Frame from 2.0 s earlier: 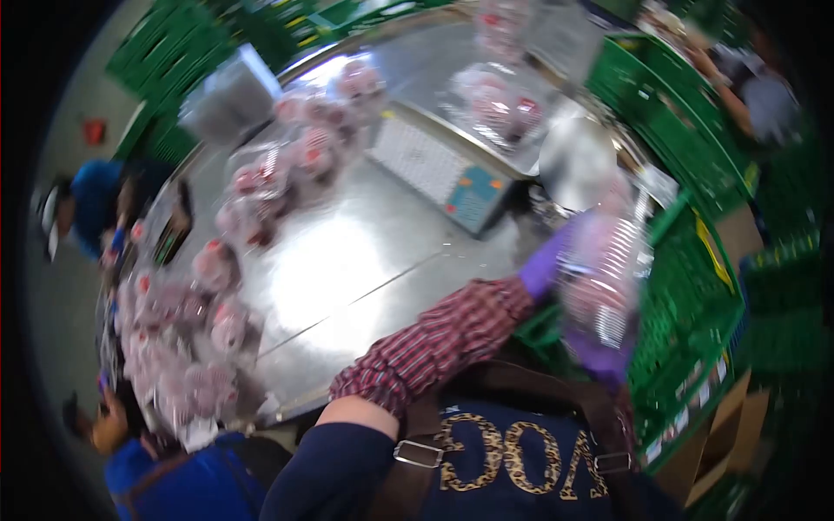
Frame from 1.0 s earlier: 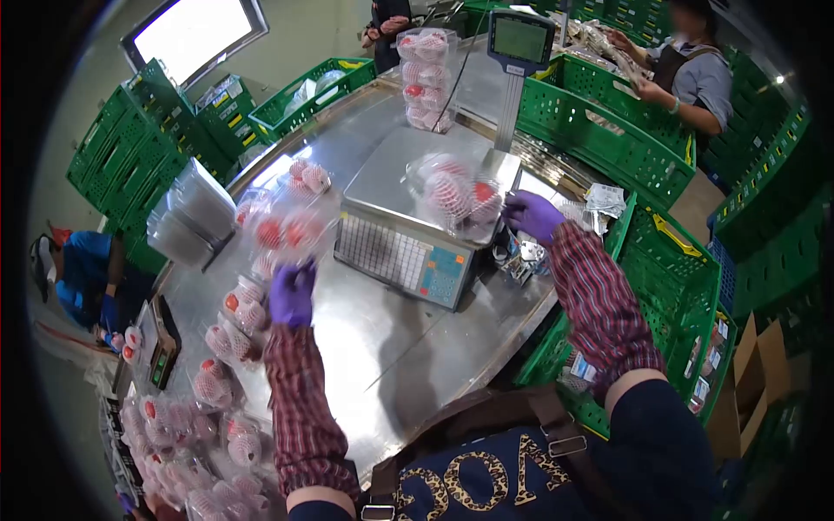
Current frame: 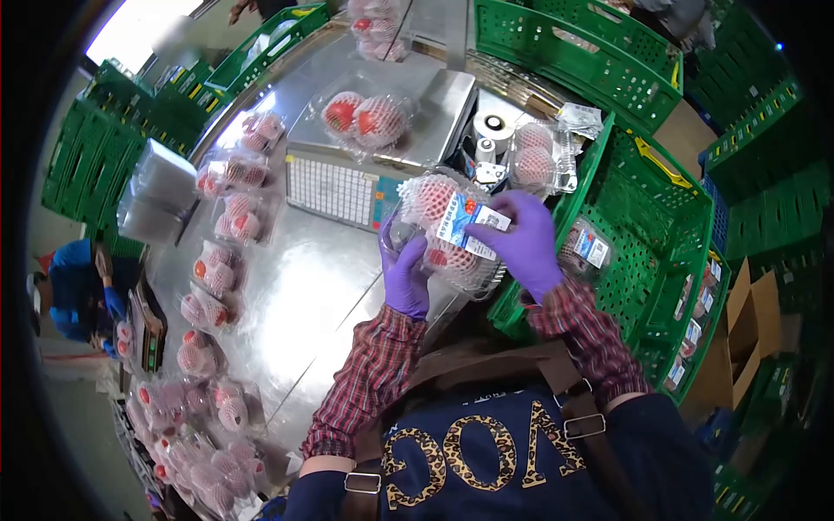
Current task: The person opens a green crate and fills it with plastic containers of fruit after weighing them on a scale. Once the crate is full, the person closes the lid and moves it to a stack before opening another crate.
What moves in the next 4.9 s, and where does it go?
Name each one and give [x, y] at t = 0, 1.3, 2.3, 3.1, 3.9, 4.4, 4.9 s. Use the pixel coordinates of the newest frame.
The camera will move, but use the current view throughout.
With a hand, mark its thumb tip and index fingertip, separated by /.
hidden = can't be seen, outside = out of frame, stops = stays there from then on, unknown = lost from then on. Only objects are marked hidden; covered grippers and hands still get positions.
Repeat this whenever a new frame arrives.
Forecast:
clear clamshell of netted fruit: [446, 232] [602, 212] stops
clear clamshell of netted fruit: [362, 119] [347, 117] [421, 267] [649, 174] [626, 179] [612, 182] [612, 182]
clear clamshell of netted fruit: [206, 310] [191, 315] [361, 110] [361, 110] [361, 110] [383, 113] [458, 210]
clear clamshell of netted fruit: [215, 268] [215, 268] [215, 268] [215, 268] [215, 268] [217, 265] [361, 119]
left hand: [422, 242]/[396, 211] [165, 306]/[160, 307] [368, 266]/[381, 247] [533, 205]/[511, 174] [244, 310]/[249, 309] [217, 303]/[215, 300] [355, 191]/[373, 178]
right hand: [489, 233]/[505, 205] [413, 114]/[408, 112] [519, 187]/[529, 171] [665, 194]/[662, 185] [582, 147]/[577, 141] [417, 144]/[419, 139] [508, 256]/[497, 224]

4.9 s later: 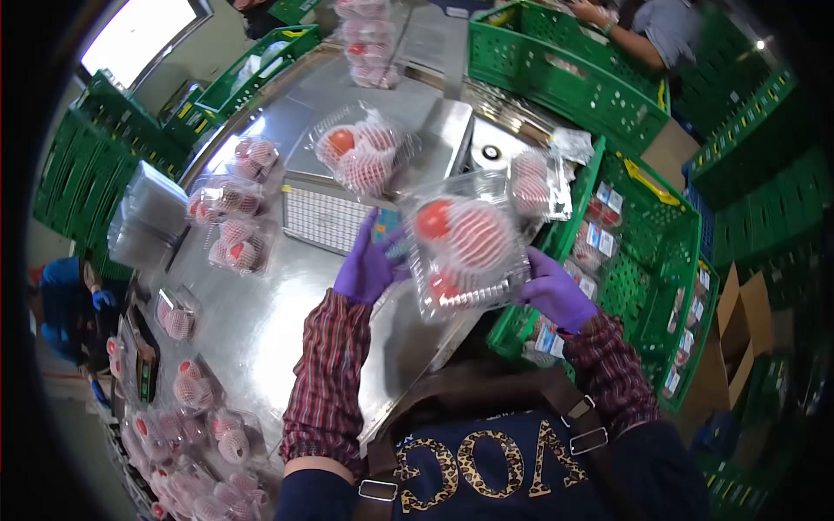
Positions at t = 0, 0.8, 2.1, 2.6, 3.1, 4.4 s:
clear clamshell of netted fruit: [464, 245] [530, 269] [645, 233] stops
clear clamshell of netted fruit: [361, 151] [361, 151] [361, 152] [452, 182] [431, 292] [635, 267]
clear clamshell of netted fruit: [238, 245] [238, 245] [235, 244] [289, 181] [363, 145] [363, 145]
left hand: [364, 228]/[379, 214] [517, 295]/[483, 250] [241, 268]/[245, 264] [271, 231]/[268, 230] [389, 297]/[404, 280] [322, 294]/[324, 288]
right hand: [517, 290]/[505, 259] [585, 285]/[573, 257] [417, 154]/[414, 142] [503, 225]/[501, 214] [521, 236]/[525, 219] [651, 261]/[663, 254]

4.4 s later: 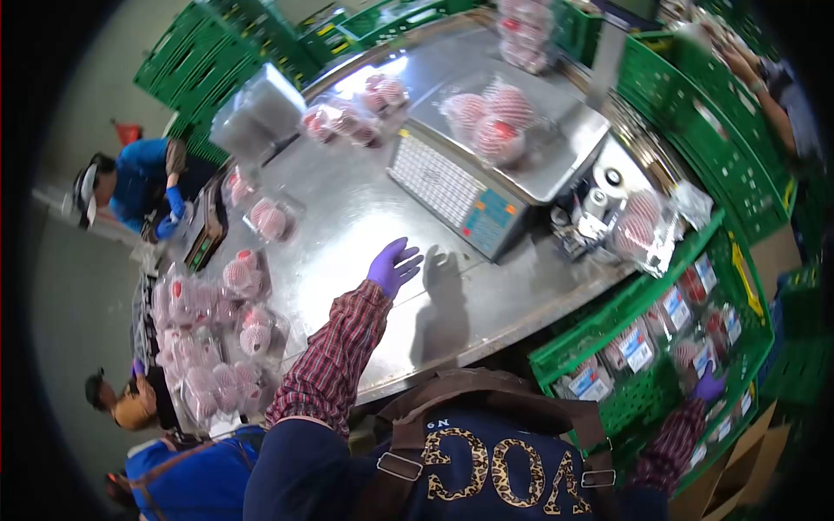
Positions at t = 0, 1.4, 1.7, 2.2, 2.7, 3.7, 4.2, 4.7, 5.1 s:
clear clamshell of netted fruit: [490, 121] [551, 240] [492, 291] [567, 299] [663, 387] [661, 394] stops
clear clamshell of netted fruit: [352, 122] [479, 122] [491, 132] [491, 132] [491, 132] [491, 132] [602, 234] [535, 274] [496, 304]
clear clamshell of netted fruit: [255, 331] [255, 331] [255, 331] [255, 331] [255, 331] [256, 331] [328, 241] [524, 129] [524, 129]
left hand: [400, 245]/[405, 240] [452, 172]/[468, 172] [447, 287]/[470, 271] [538, 323]/[530, 282] [396, 304]/[400, 295] [261, 354]/[264, 351] [309, 302]/[310, 297] [471, 255]/[499, 253] [454, 314]/[460, 273]
right hand: [711, 359]/[724, 358] [585, 307]/[584, 277] [614, 263]/[624, 253] [600, 351]/[636, 325] [665, 422]/[677, 412] [542, 121]/[542, 122] [625, 307]/[627, 280] [536, 358]/[544, 344] [604, 273]/[610, 267]

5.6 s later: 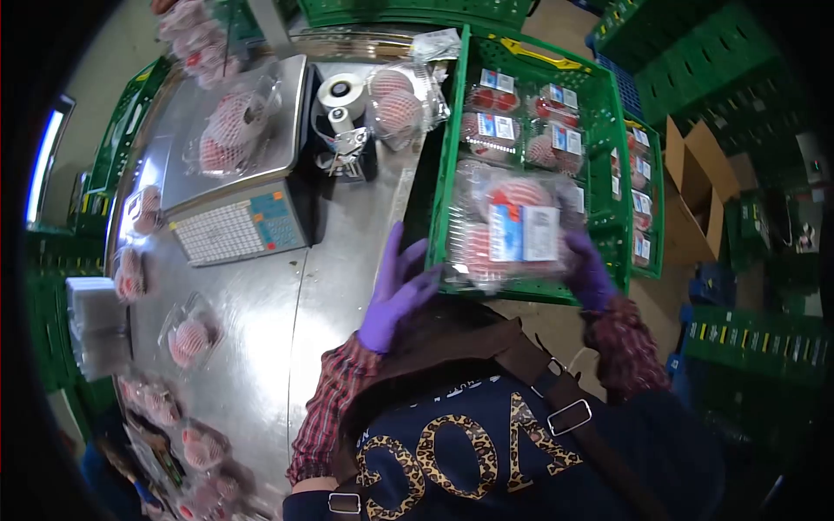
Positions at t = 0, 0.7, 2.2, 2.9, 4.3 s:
clear clamshell of netted fruit: [512, 228] [541, 268] hidden hidden hidden
clear clamshell of netted fruit: [235, 128] [235, 128] [329, 256] [532, 183] hidden
clear clamshell of netted fruit: [190, 336] [190, 336] [190, 336] [190, 336] [336, 245]
left hand: [414, 286]/[403, 232] [219, 372]/[222, 363] [279, 298]/[283, 266] [284, 306]/[274, 291] [258, 266]/[282, 239]
right hand: [568, 239]/[554, 208] [549, 182]/[550, 160] [380, 156]/[382, 140] [512, 205]/[503, 191] [399, 253]/[377, 232]

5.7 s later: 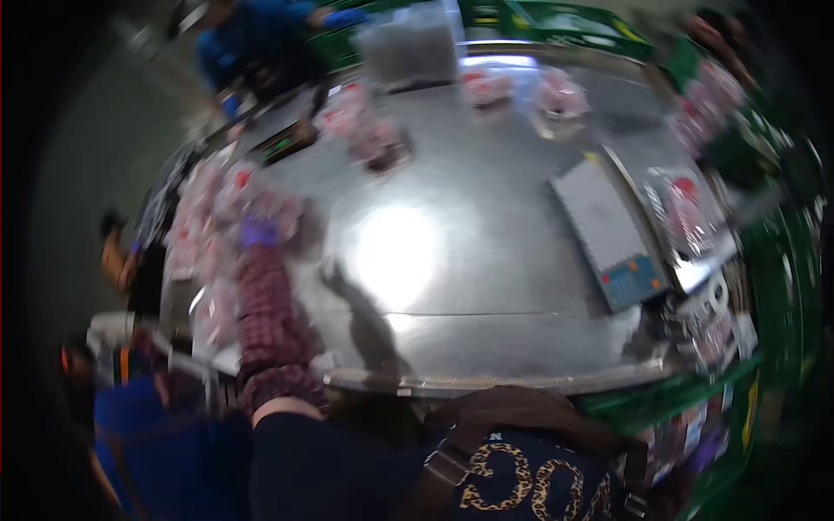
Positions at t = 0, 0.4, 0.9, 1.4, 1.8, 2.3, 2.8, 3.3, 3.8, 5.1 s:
clear clamshell of netted fruit: [683, 212] [681, 215] [704, 321] [628, 351] [655, 365] [736, 419] [729, 417] [722, 415] stops
clear clamshell of netted fruit: [240, 190] [263, 192] [669, 194] [696, 226] [696, 226] [696, 226] [696, 226] [698, 228] [704, 286] [758, 415]
clear clamshell of netted fruit: [378, 142] [378, 142] [378, 142] [378, 142] [378, 142] [378, 142] [378, 142] [410, 135] [672, 180] [674, 188]
left hand: [275, 220]/[280, 202] [260, 214]/[265, 208] [633, 215]/[632, 212] [621, 341]/[626, 312] [631, 365]/[641, 326] [593, 310]/[590, 291] [363, 181]/[372, 182] [387, 158]/[387, 158] [654, 204]/[651, 205] [694, 393]/[697, 365]
right hand: [715, 413]/[721, 404] [727, 248]/[719, 243] [704, 382]/[709, 373] [701, 363]/[712, 357] [693, 390]/[704, 379] [728, 435]/[729, 426] [743, 373]/[744, 365] [731, 256]/[719, 258] [696, 342]/[701, 336] [753, 443]/[758, 437]

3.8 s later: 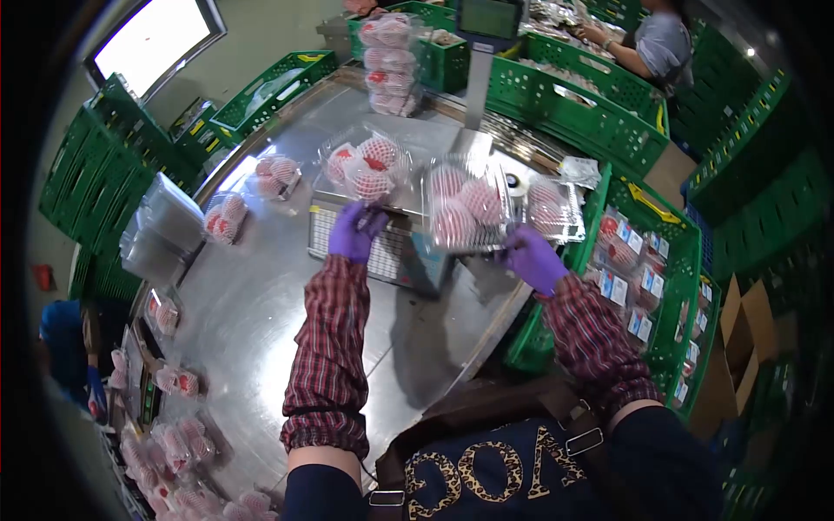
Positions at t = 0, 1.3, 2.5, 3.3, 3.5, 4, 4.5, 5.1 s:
clear clamshell of netted fruit: [467, 204] [654, 204] hidden hidden hidden [625, 214] stops
clear clamshell of netted fruit: [365, 167] [387, 161] [387, 161] [395, 170] [479, 214] [452, 334] [519, 303] [636, 369]
clear clamshell of netted fruit: hidden hidden outside [245, 342] [337, 204] [393, 176] stops
left hand: [358, 206]/[364, 205] [543, 284]/[529, 259] outside [244, 406]/[242, 398] [325, 252]/[328, 255] [412, 332]/[425, 314] [487, 317]/[479, 292] [397, 336]/[397, 328]
right hand: [506, 247]/[506, 239] [675, 224]/[675, 213] [450, 278]/[438, 271] [451, 173]/[445, 169] [528, 239]/[521, 229] [540, 259]/[547, 238] [570, 307]/[583, 273] [661, 374]/[666, 361]

